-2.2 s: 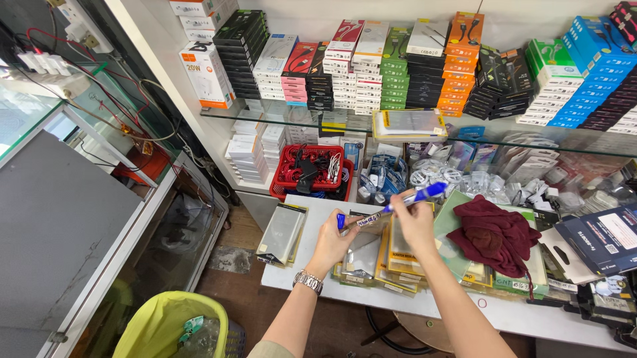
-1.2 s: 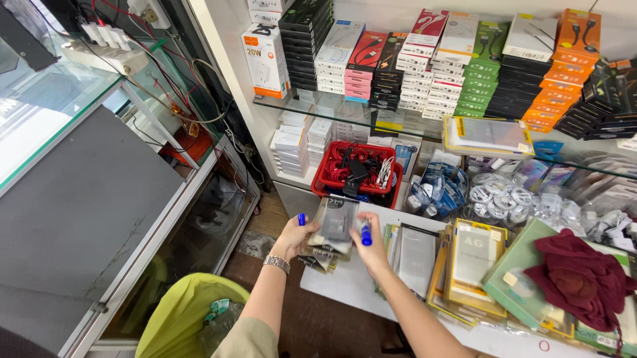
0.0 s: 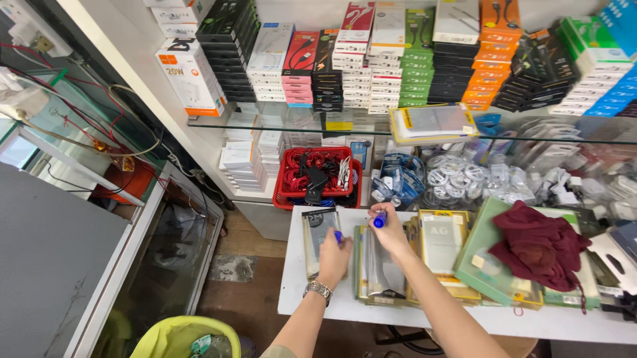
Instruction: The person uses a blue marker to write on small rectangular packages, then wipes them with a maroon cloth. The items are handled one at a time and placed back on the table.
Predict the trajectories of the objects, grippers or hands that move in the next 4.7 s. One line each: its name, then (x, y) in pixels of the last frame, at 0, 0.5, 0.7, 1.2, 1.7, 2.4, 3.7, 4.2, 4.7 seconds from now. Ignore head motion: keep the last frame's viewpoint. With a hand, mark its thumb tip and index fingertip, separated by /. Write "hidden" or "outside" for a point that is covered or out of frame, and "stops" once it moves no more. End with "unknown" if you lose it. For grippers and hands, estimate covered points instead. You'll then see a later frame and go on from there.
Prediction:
blue marker: (379, 220) (427, 231) (428, 232) (443, 239) (457, 241) (420, 239) (417, 232) (422, 231) (420, 226)
blue marker cap: (337, 237) (362, 249) (360, 244) (336, 223) (336, 220) (353, 257) (359, 247) stops
clear package with black trim: (383, 265) (387, 259) (390, 255) (389, 229) (391, 221) (391, 255) (385, 251) stops
left hand: (347, 239)/(338, 238) (378, 254)/(363, 252) (376, 252)/(363, 248) (360, 223)/(351, 224) (362, 213)/(350, 220) (381, 258)/(362, 258) (386, 251)/(367, 252) stops
right hand: (370, 219)/(373, 208) (412, 230)/(416, 222) (413, 231)/(416, 224) (422, 237)/(422, 224) (430, 243)/(432, 220) (400, 236)/(405, 233) (397, 242)/(401, 239) (400, 238)/(404, 237) (400, 236)/(405, 234)

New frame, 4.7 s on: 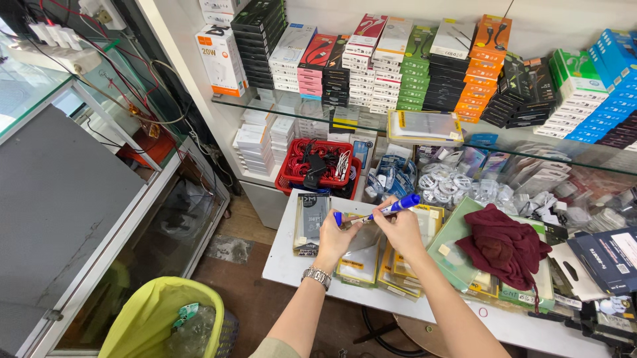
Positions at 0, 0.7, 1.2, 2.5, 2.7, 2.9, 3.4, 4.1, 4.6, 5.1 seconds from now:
blue marker: (394, 207) (395, 207) (395, 207) (397, 203) (388, 209) (384, 209) (380, 210) (383, 209) (385, 209) (388, 208)
right hand: (375, 212)/(381, 213) (376, 212)/(382, 214) (376, 212)/(382, 213) (375, 207)/(380, 211) (366, 214)/(372, 218) (363, 214)/(369, 218) (362, 215)/(370, 218) (365, 215)/(371, 218) stops

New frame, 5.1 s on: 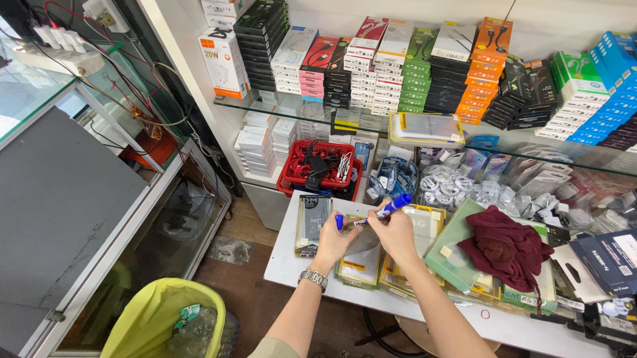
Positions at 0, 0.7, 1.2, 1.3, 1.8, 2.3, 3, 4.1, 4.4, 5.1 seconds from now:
blue marker: (389, 208) (395, 208) (350, 205) (350, 207) (387, 200) (414, 204) (458, 218) (526, 325) (527, 324) (536, 321)
blue marker cap: (339, 222) (334, 223) (287, 203) (283, 210) (320, 209) (387, 216) (444, 231) (516, 316) stops
clear package with black trim: (359, 228) (365, 233) (321, 200) (316, 209) (313, 210) (311, 215) stops
maroon cloth: (506, 248) (506, 248) (506, 248) (506, 248) (506, 248) (506, 248) (506, 248) (506, 248) (506, 248) (501, 230)
left hand: (361, 228)/(345, 227) (356, 229)/(341, 226) (305, 203)/(294, 203) (300, 214)/(292, 211) (332, 214)/(323, 202) (395, 224)/(390, 213) (443, 235)/(434, 230) (521, 342)/(508, 319) (526, 342)/(514, 320) (521, 231)/(510, 243)
right hand: (369, 214)/(377, 217) (377, 209)/(379, 210) (330, 198)/(334, 190) (332, 199)/(337, 196) (371, 184)/(361, 190) (399, 201)/(404, 207) (448, 216)/(447, 230) (549, 318)/(539, 326) (546, 323)/(546, 327) (507, 242)/(540, 220)

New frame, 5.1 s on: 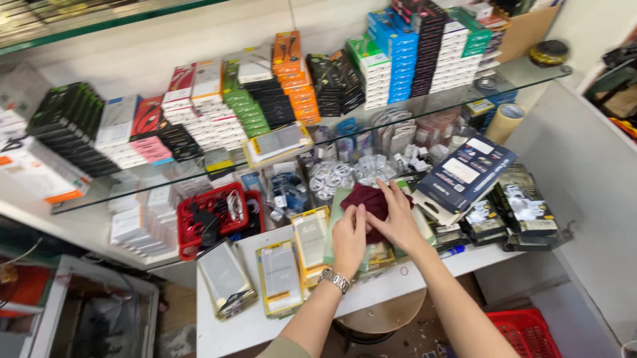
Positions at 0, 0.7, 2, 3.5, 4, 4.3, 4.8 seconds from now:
maroon cloth: (368, 206) (280, 225) (250, 229) (274, 227) (251, 224) (263, 239) (225, 259)
clear package with yellow trim: (280, 275) (277, 282) (239, 264) (235, 265) (226, 267) (223, 262) (185, 262)
left hand: (363, 208)/(364, 220) (264, 263)/(258, 265) (246, 259)/(241, 237) (238, 260)/(210, 251) (222, 246)/(249, 235) (224, 240)/(217, 238) (193, 265)/(193, 254)
right hand: (367, 218)/(380, 188) (264, 217)/(278, 197) (232, 233)/(243, 208) (253, 244)/(256, 233) (232, 238)/(242, 222) (234, 248)/(234, 253) (212, 280)/(222, 244)

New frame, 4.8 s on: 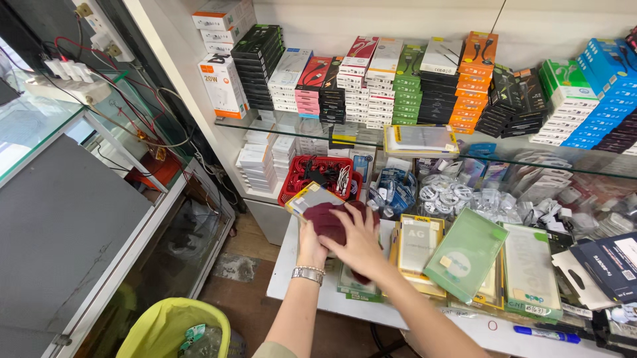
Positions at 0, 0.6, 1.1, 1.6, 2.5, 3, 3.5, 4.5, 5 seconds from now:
maroon cloth: (333, 221) (353, 216) (384, 209) (397, 205) (395, 198) (354, 212) (352, 212) (386, 213) (375, 203)
clear package with yellow trim: (314, 207) (324, 224) (315, 229) (310, 221) stops
green package with white insert: (357, 281) (357, 281) (357, 281) (363, 256) (370, 216) (332, 201) (342, 206) (334, 228) (348, 244)
left hand: (308, 212)/(309, 203) (323, 211)/(317, 208) (314, 229)/(297, 212) (382, 264)/(361, 225) (348, 200)/(346, 200) (332, 201)/(343, 197) (330, 199)/(342, 194) (330, 218)/(328, 213) (348, 232)/(351, 224)
right hand: (328, 234)/(346, 206) (343, 215)/(345, 204) (384, 193)/(388, 188) (397, 187)/(399, 185) (382, 196)/(387, 185) (347, 232)/(362, 205) (350, 231)/(360, 200) (378, 202)/(387, 188) (368, 188)/(366, 188)

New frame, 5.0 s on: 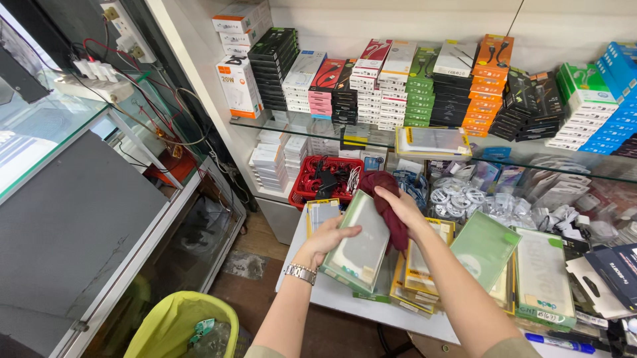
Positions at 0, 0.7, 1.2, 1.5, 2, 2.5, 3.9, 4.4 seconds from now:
maroon cloth: (385, 202) (405, 210) (414, 212) (418, 216) (372, 206) (363, 210) (407, 203) (371, 239)
green package with white insert: (359, 240) (324, 228) (323, 223) stops
clear package with green trim: (380, 282) (380, 282) (375, 256) (380, 252) (365, 194) (355, 195) (365, 231) (352, 197)
left hand: (358, 229)/(361, 222) (322, 232)/(303, 210) (387, 271)/(358, 234) (380, 266)/(358, 241) (358, 200)/(363, 195) (344, 197)/(353, 192) (355, 223)/(360, 218) (347, 194)/(325, 200)
right hand: (379, 187)/(377, 187) (403, 192)/(408, 189) (413, 195)/(418, 189) (417, 199)/(417, 195) (365, 219)/(382, 201) (360, 224)/(378, 201) (410, 180)/(392, 177) (389, 206)/(366, 201)

